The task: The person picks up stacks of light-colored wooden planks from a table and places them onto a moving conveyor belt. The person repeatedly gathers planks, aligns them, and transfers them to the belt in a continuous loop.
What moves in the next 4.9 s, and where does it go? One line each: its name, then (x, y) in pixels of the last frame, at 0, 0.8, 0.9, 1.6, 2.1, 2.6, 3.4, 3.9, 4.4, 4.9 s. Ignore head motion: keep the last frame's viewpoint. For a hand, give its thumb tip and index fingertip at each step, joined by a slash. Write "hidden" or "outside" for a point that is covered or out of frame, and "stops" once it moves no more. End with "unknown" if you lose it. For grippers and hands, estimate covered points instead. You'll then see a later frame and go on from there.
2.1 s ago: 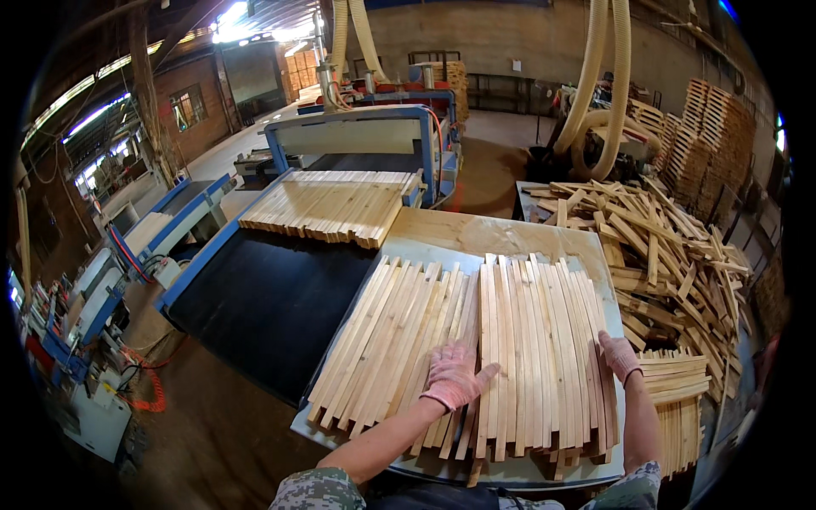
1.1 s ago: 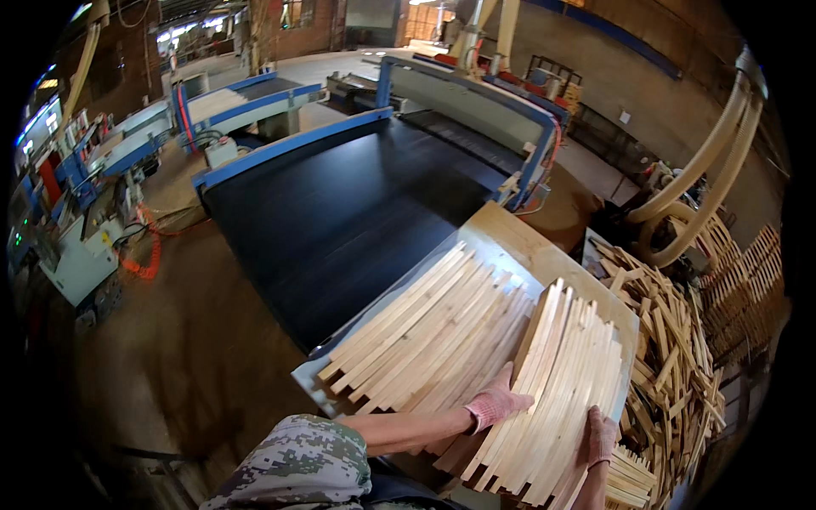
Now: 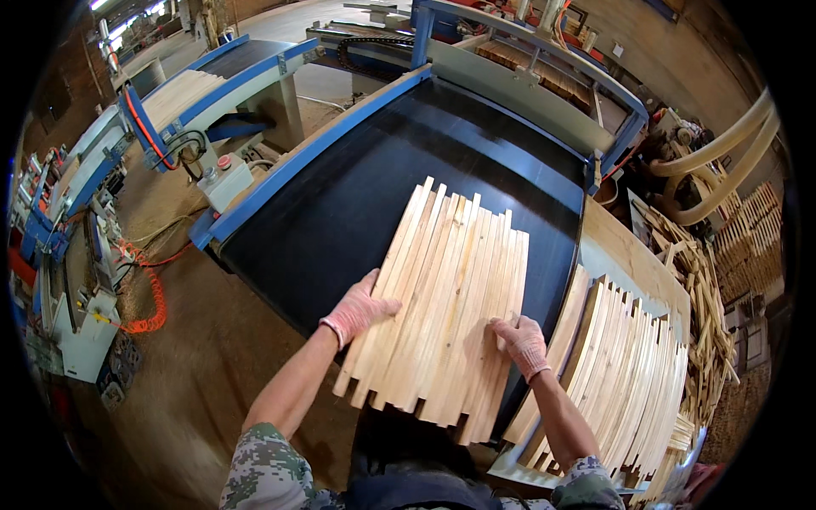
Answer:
bundle of light wooden planks: (442, 303) (321, 204) (331, 208) (373, 220) (373, 220) (373, 220) (342, 203) (326, 194) stops
wide bundle of light wooden planks: (599, 370) (599, 370) (599, 370) (600, 382) (604, 387) (586, 379) (469, 293) stops
left hand: (404, 305)/(390, 274) (289, 373)/(285, 359) (314, 381)/(315, 366) (515, 383)/(511, 352) (533, 370)/(530, 339) (541, 398)/(541, 355) (372, 288)/(350, 250) (359, 272)/(344, 238) (364, 275)/(343, 244) (359, 279)/(341, 245)
right hand: (496, 320)/(504, 331) (355, 231)/(359, 239) (356, 248)/(362, 245) (621, 447)/(635, 443) (616, 459)/(622, 453) (628, 403)/(623, 408) (520, 335)/(527, 339) (609, 406)/(639, 399) (618, 448)/(643, 453) (617, 449)/(648, 441)

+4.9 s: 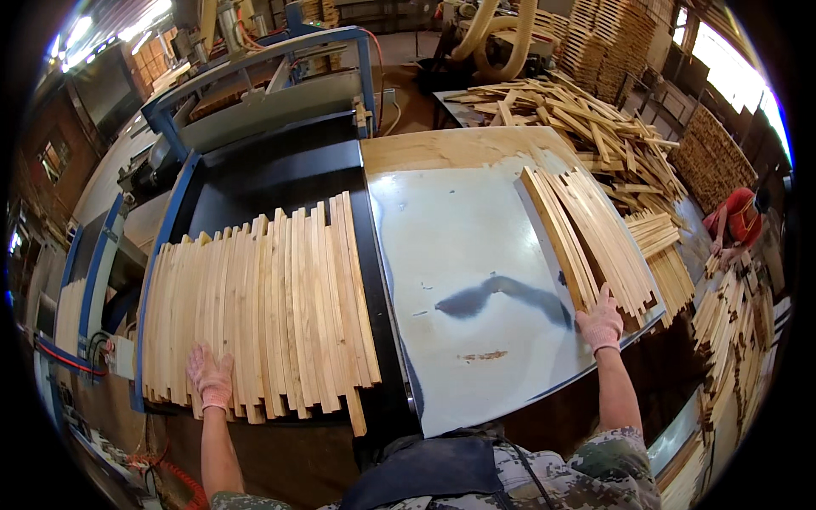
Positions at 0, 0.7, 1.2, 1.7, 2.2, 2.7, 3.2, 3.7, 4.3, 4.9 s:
handful of light wooden planks: (561, 240) (545, 249) (362, 292) (361, 288) (343, 284) (343, 284) (343, 284) hidden hidden hidden
single light wooden plank: hidden hidden hidden (392, 272) (461, 268) (434, 273) (451, 279) (448, 274) (448, 274) hidden
small stack of light wooden planks: (609, 240) (609, 240) (609, 240) (609, 240) (609, 240) (609, 240) (609, 240) (587, 244) (552, 263) (458, 280)
left hand: (227, 358)/(202, 343) (234, 359)/(205, 343) (234, 357)/(204, 340) (232, 357)/(206, 341) (138, 361)/(114, 358) (125, 356)/(107, 348) (279, 372)/(296, 351) (417, 330)/(395, 307) (445, 321)/(417, 301) (419, 322)/(397, 294)
right hand: (580, 318)/(610, 285) (550, 296)/(567, 285) (392, 324)/(409, 298) (396, 284)/(404, 288) (475, 289)/(483, 289) (453, 302)/(469, 288) (474, 298)/(497, 275) (615, 241)/(632, 228) (582, 249)/(589, 257) (479, 274)/(489, 271)

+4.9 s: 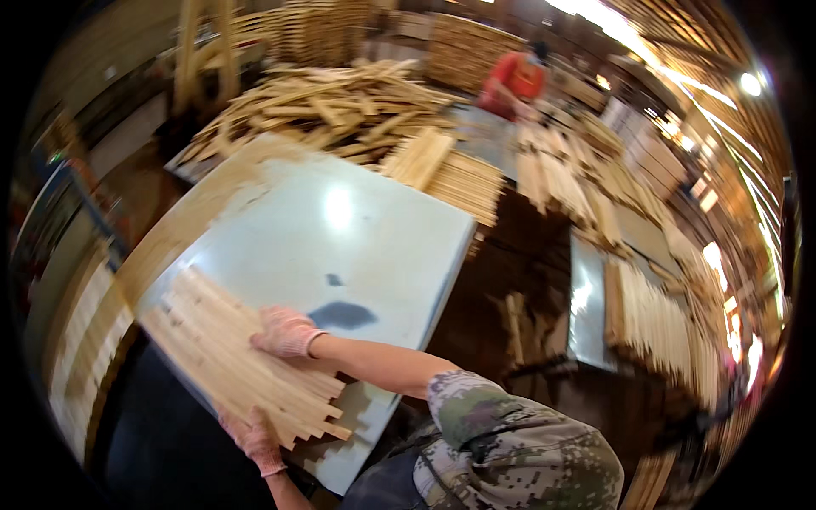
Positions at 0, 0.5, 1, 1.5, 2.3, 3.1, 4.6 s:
left hand: (254, 409)/(219, 398) (236, 404)/(205, 388) (487, 378)/(481, 364) (427, 389)/(418, 394) (534, 297)/(529, 298) (612, 331)/(603, 321) (615, 304)/(606, 306)
right hand: (257, 336)/(270, 322) (400, 368)/(390, 355) (503, 443)/(501, 451) (528, 424)/(519, 431) (592, 383)/(591, 389) (649, 376)/(645, 385) (642, 336)/(638, 338)

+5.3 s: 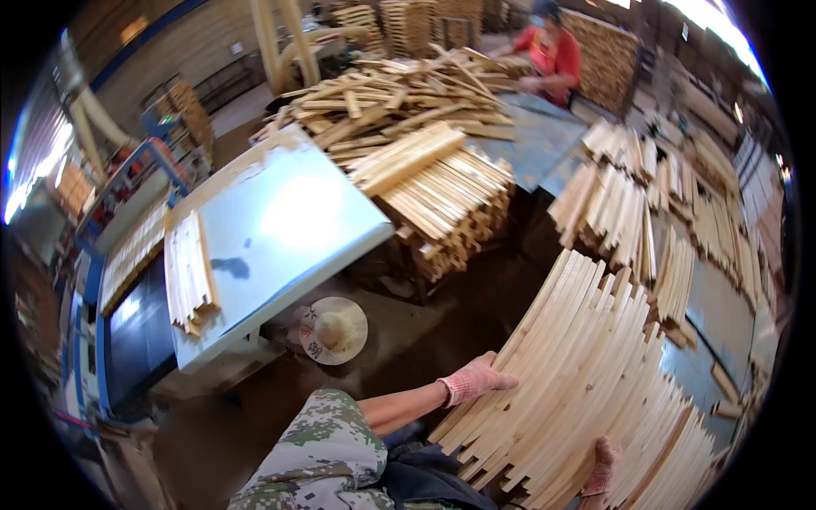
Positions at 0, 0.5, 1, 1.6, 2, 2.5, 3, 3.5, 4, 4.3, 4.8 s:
small stack of light wooden planks: (187, 270) (187, 270) (187, 270) (190, 262) (186, 253) (203, 237) (203, 237) hidden hidden hidden hidden
bundle of light wooden planks: (567, 382) (359, 273) (292, 249) (266, 238) (262, 236) (269, 223) (269, 223) (269, 223) hidden hidden hidden
left hand: (517, 384)/(505, 367) (305, 301)/(310, 298) (250, 261)/(250, 273) (181, 286)/(167, 296) (180, 285)/(168, 295) (186, 276)/(179, 277) (372, 329)/(384, 325) (403, 353)/(399, 361) (523, 242)/(521, 246) (554, 218)/(547, 230) (558, 225)/(554, 231)
right hand: (604, 438)/(602, 428) (434, 296)/(437, 279) (331, 225)/(339, 218) (279, 210)/(289, 207) (285, 215)/(306, 202) (372, 308)/(371, 307) (467, 387)/(463, 398) (522, 373)/(522, 377) (549, 289)/(548, 295) (549, 259)/(568, 275) (549, 259)/(560, 264)

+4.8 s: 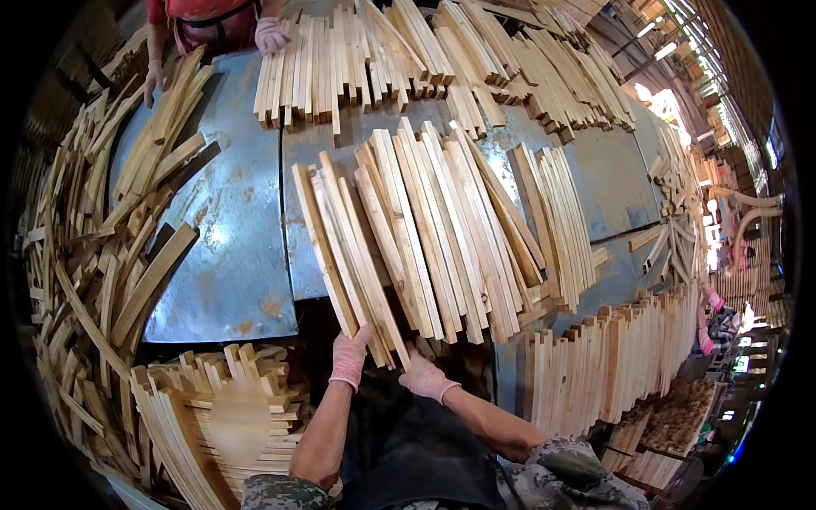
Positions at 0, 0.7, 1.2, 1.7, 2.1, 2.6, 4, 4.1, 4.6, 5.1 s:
bundle of mixed-tone wooden planks: (408, 236) (435, 228) (438, 223) (414, 224) (415, 223) (410, 247) (415, 242) (415, 243) (407, 272) (408, 278)
left hand: (371, 326)/(368, 322) (374, 302)/(360, 297) (357, 296)/(353, 300) (360, 289)/(354, 299) (336, 276)/(343, 288) (359, 299)/(363, 302) (381, 285)/(379, 289) (379, 289)/(376, 292) (340, 312)/(342, 311) (353, 322)/(349, 318)
right hand: (403, 378)/(411, 349) (489, 331)/(477, 314) (491, 240)/(493, 233) (464, 232)/(474, 225) (482, 214)/(485, 196) (469, 250)/(466, 242) (481, 239)/(472, 236) (478, 243)/(471, 241) (458, 298)/(452, 289) (459, 296)/(454, 288)

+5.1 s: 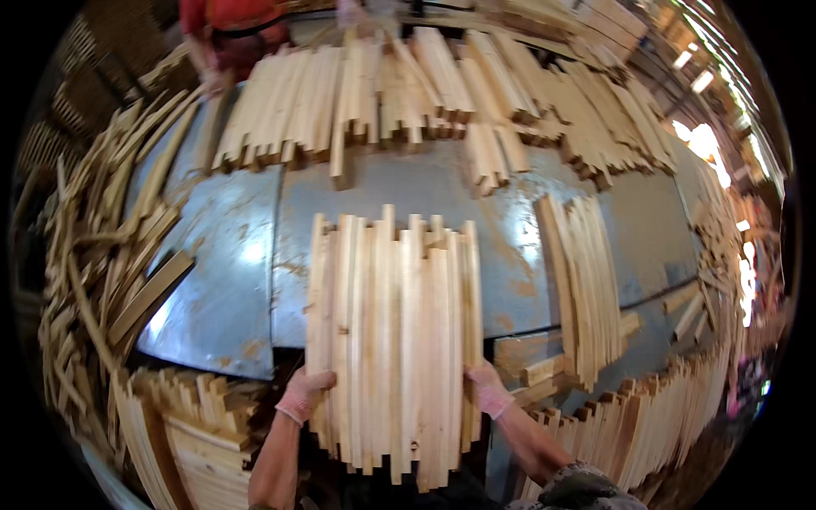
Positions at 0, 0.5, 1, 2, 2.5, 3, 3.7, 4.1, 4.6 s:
bundle of mixed-tone wooden planks: (393, 342) (363, 345) (208, 467) hidden hidden hidden hidden hidden hidden
left hand: (333, 375)/(332, 370) (314, 410)/(312, 387) outside/(219, 509) unknown
right hand: (457, 363)/(454, 353) (482, 332)/(466, 333) (280, 415)/(269, 401) unknown

